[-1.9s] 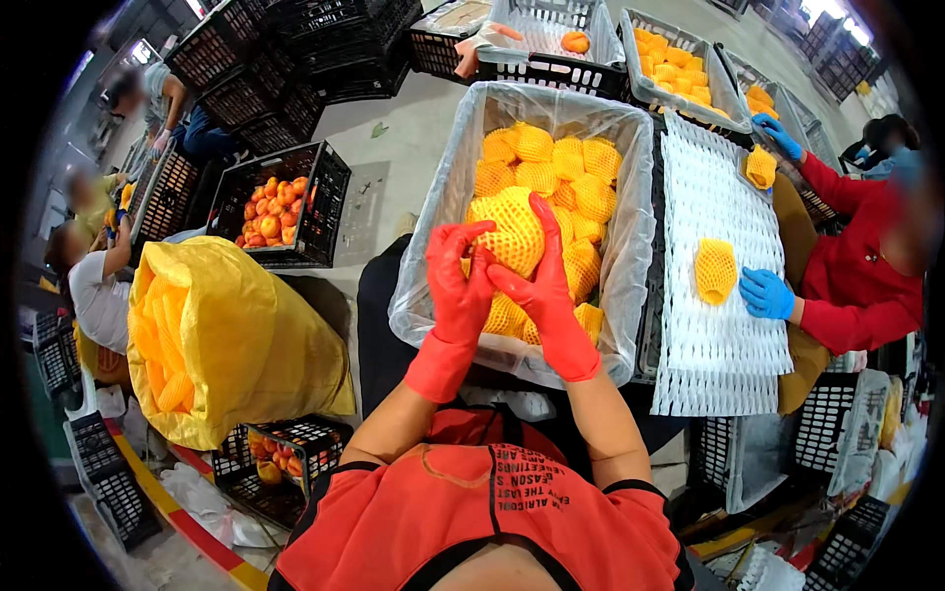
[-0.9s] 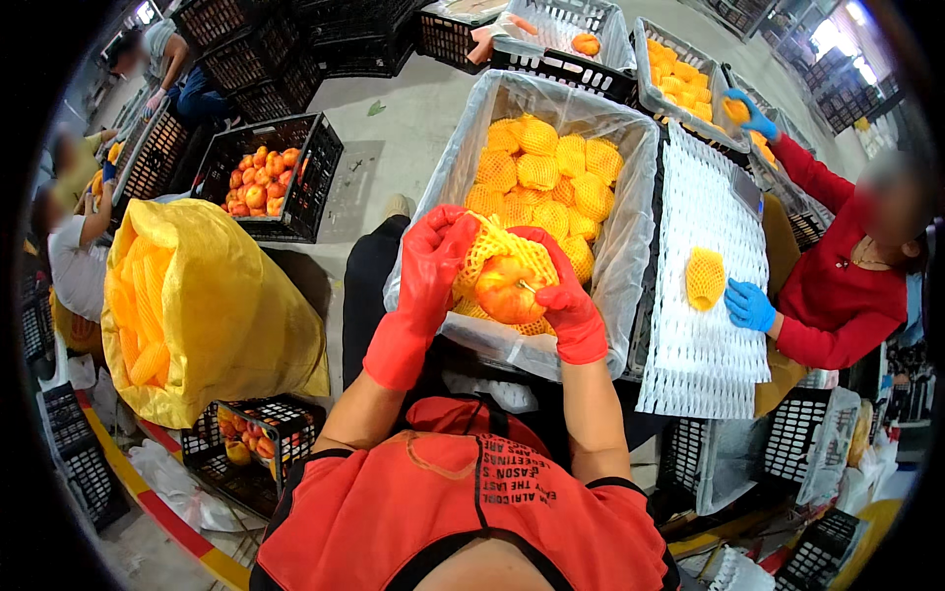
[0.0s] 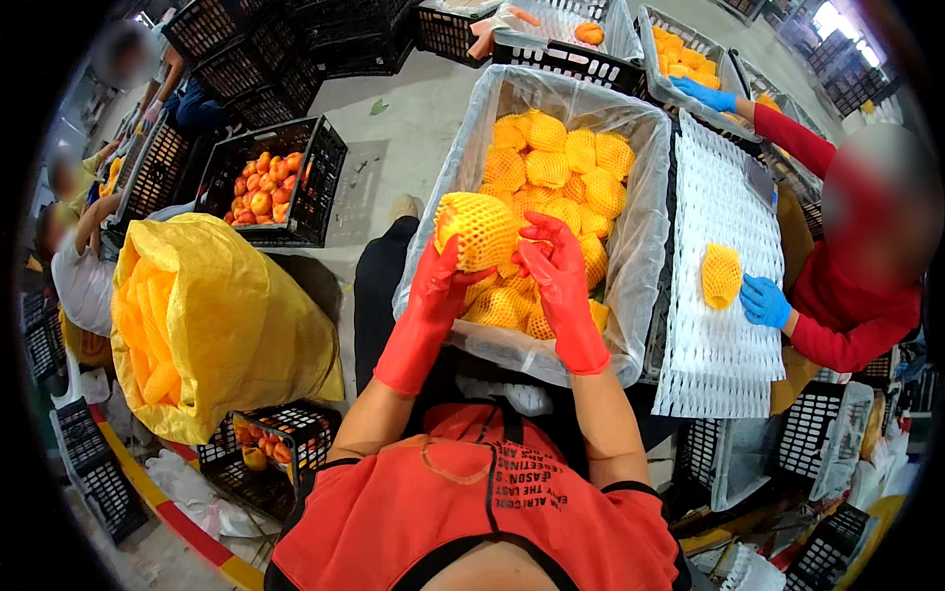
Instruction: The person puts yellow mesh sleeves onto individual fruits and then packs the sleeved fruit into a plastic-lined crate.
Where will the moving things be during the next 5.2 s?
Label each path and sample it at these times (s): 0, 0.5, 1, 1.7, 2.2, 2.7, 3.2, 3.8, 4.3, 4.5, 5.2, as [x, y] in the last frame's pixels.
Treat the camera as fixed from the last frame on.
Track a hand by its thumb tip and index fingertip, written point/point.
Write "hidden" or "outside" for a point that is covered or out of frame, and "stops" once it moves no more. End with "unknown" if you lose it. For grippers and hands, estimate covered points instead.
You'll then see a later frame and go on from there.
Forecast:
fruit in yellow mesh sleeve: [477, 230] [498, 244] [503, 253] [628, 266] [721, 282] stops
fruit in yellow mesh sleeve: hidden hidden hidden [511, 244] [511, 244] [512, 244] [505, 261] [504, 245] [509, 276] [504, 292] [506, 288]
left hand: [470, 244]/[472, 216] [469, 250]/[491, 227] [508, 273]/[488, 242] [511, 279]/[521, 284] [470, 269]/[473, 255] [482, 276]/[483, 261] [491, 298]/[493, 248] [493, 278]/[496, 250] [465, 247]/[474, 244] [467, 245]/[474, 241] [494, 304]/[508, 286]
right hand: [535, 237]/[532, 222] [542, 234]/[543, 244] [511, 275]/[524, 277] [628, 266]/[639, 243] [667, 216]/[676, 197] [506, 258]/[531, 219] [521, 230]/[516, 219] [494, 284]/[534, 208] [528, 273]/[527, 240] [527, 282]/[512, 255] [528, 270]/[514, 254]

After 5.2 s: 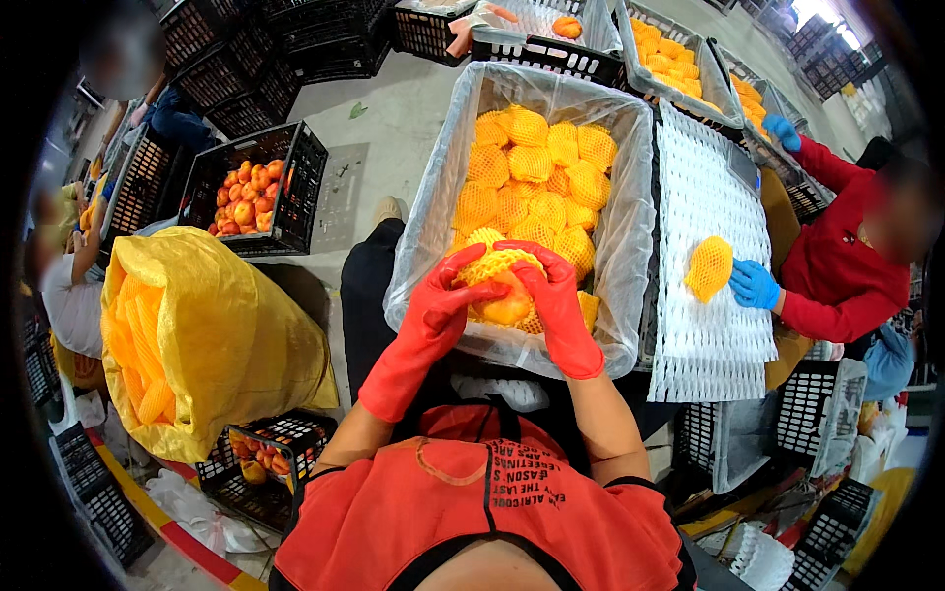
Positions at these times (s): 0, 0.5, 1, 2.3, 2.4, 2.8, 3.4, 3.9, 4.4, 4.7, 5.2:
fruit in yellow mesh sleeve: [499, 284] [508, 287] [507, 275] [502, 271] [513, 279] [506, 274] [713, 269] [717, 284] stops
fruit in yellow mesh sleeve: [530, 163] [530, 163] [530, 163] [530, 163] [530, 163] [530, 163] [530, 163] [539, 164] [545, 177] [506, 217] [494, 216]
left hand: [487, 300]/[500, 282] [490, 301]/[518, 296] [494, 315]/[509, 266] [505, 287]/[495, 257] [512, 302]/[495, 261] [490, 299]/[492, 266] [497, 281]/[502, 273] [499, 284]/[507, 266] [503, 281]/[506, 260] [521, 267]/[503, 218] [500, 256]/[481, 201]
right hand: [519, 265]/[504, 250] [521, 265]/[508, 254] [529, 258]/[528, 244] [539, 248]/[542, 242] [534, 256]/[538, 249] [537, 271]/[553, 243] [718, 247]/[736, 232] [546, 150]/[550, 158] [547, 165]/[562, 168] [519, 210]/[536, 199] [503, 264]/[525, 171]

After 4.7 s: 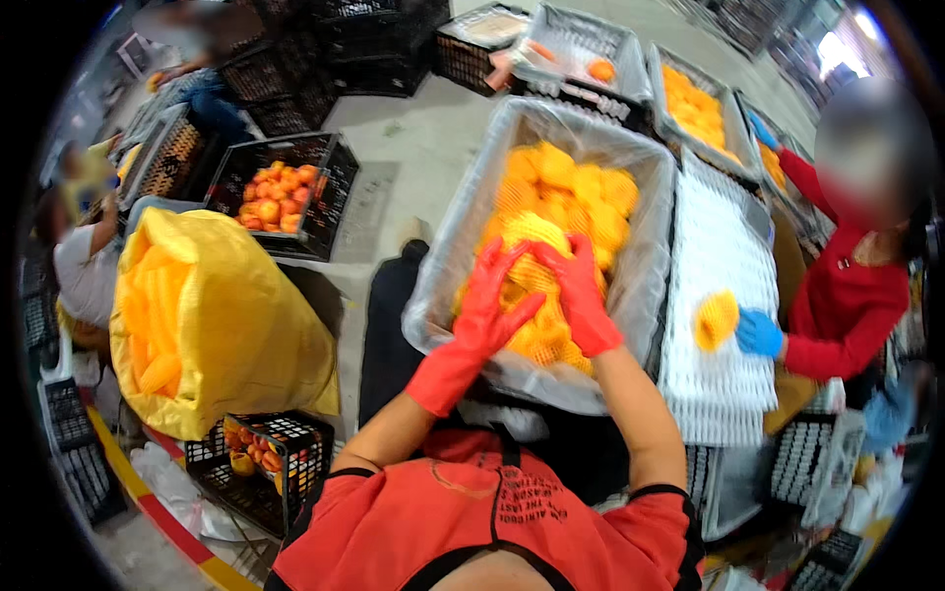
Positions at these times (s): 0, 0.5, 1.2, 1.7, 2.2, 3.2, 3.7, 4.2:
fruit in yellow mesh sleeve: [534, 248] [529, 246] [537, 289] [517, 304] [528, 303] [532, 301] [539, 287] [523, 292]
left hand: [542, 297]/[532, 249] [524, 284]/[515, 229] [481, 262]/[497, 260] [469, 262]/[472, 255] [515, 317]/[533, 305] [496, 311]/[523, 298] [521, 329]/[530, 299] [528, 332]/[518, 278]
right hand: [546, 243]/[563, 234] [528, 292]/[559, 207] [556, 271]/[556, 250] [535, 291]/[532, 262] [537, 284]/[532, 266] [538, 289]/[536, 267] [564, 290]/[558, 258] [548, 291]/[555, 261]

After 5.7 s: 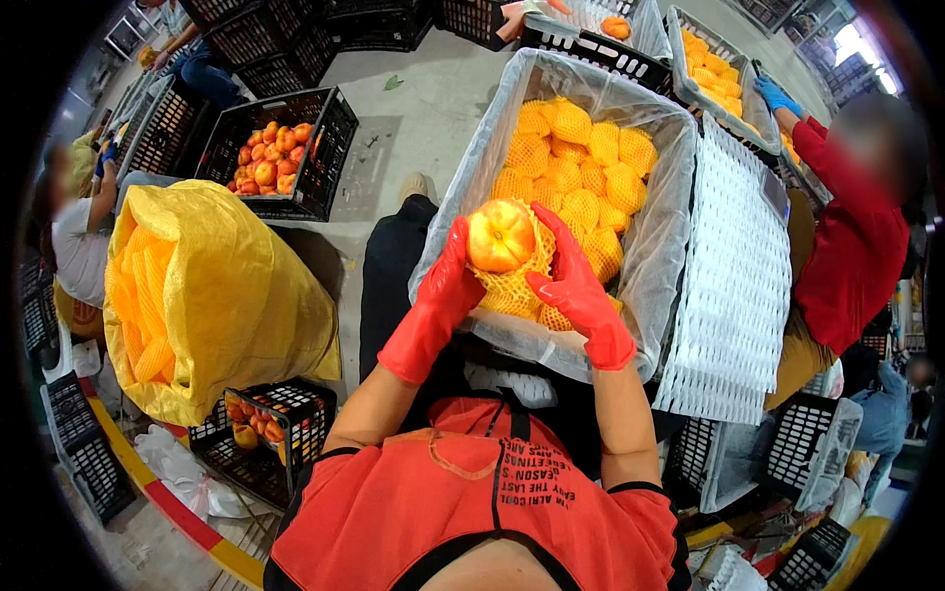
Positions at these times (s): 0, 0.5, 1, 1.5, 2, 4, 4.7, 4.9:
fruit in yellow mesh sleeve: [505, 244] [504, 243] [511, 237] [519, 238] [634, 242] [789, 196] stops
fruit in yellow mesh sleeve: hidden hidden hidden hidden hidden [543, 231] [558, 230] [558, 252]
left hand: [451, 219]/[497, 220] [460, 217]/[502, 217] [505, 251]/[492, 222] [517, 267]/[509, 231] [566, 284]/[581, 252] [532, 264]/[519, 198] [534, 261]/[542, 233] [530, 251]/[529, 232]
right hand: [525, 279]/[537, 207] [530, 275]/[539, 206] [559, 248]/[578, 199] [568, 266]/[581, 229] [658, 234]/[665, 221] [572, 229]/[540, 213] [535, 278]/[599, 207] [564, 265]/[587, 221]

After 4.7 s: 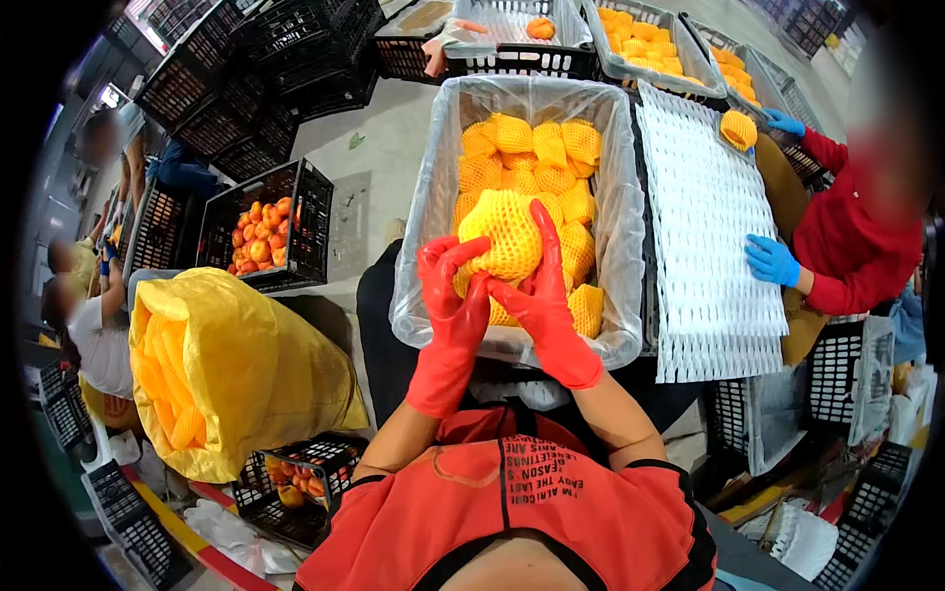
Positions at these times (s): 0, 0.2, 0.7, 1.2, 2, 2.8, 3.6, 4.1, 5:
fruit in yellow mesh sleeve: [501, 236] [512, 255] [501, 293] [505, 289] [515, 292] [518, 290] [490, 283] [468, 278] [482, 282]
left hand: [488, 271]/[484, 243] [481, 263]/[479, 246] [462, 260]/[472, 253] [466, 269]/[467, 255] [482, 289]/[498, 293] [473, 301]/[491, 300] [446, 275]/[448, 256] [413, 266]/[442, 251] [471, 311]/[461, 276]
right hand: [490, 285]/[535, 205] [518, 267]/[531, 221] [529, 286]/[507, 255] [517, 266]/[515, 249] [498, 278]/[503, 262] [501, 268]/[506, 254] [505, 269]/[494, 266] [486, 302]/[486, 262] [497, 302]/[492, 279]

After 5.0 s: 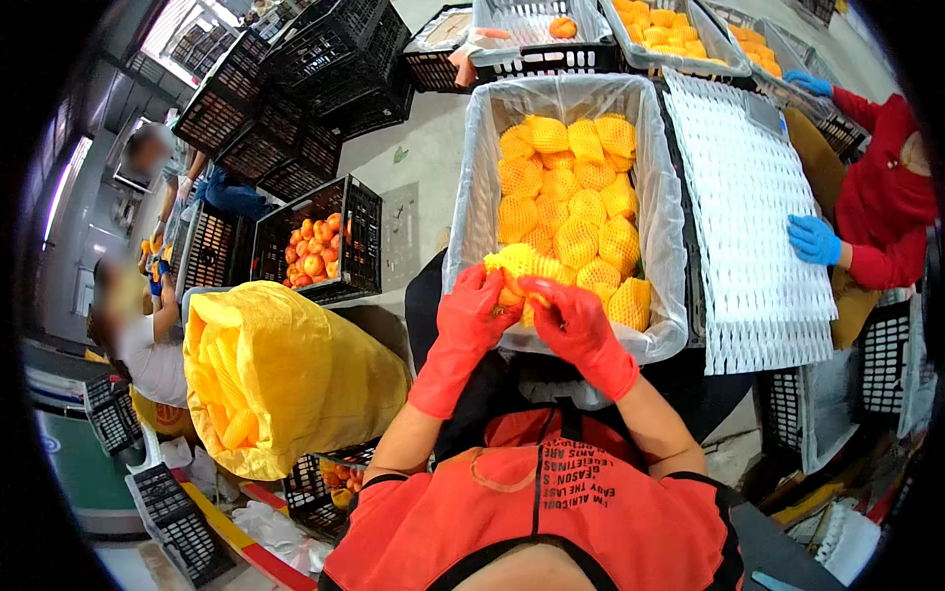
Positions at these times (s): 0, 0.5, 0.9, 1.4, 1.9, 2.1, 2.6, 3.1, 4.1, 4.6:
fruit in yellow mesh sleeve: [520, 275] [543, 246] [589, 239] [760, 217] [767, 110] stops
fruit in yellow mesh sleeve: [546, 134] [546, 134] [546, 134] [546, 134] [533, 138] [541, 145] [524, 188] [534, 227] [540, 259] [538, 262]
left hand: [518, 309]/[507, 275] [529, 294]/[532, 272] [582, 301]/[592, 270] [536, 297]/[540, 283] [530, 303]/[537, 287] [539, 307]/[547, 285] [522, 280]/[512, 251] [529, 256]/[519, 228] [513, 260]/[514, 248] [534, 300]/[553, 252]
right hand: [540, 297]/[534, 274] [577, 262]/[566, 237] [625, 235]/[598, 224] [752, 181]/[769, 171] [547, 157]/[548, 122] [558, 152]/[557, 123] [544, 183]/[533, 173] [538, 258]/[556, 187] [549, 241]/[541, 228] [565, 242]/[555, 229]

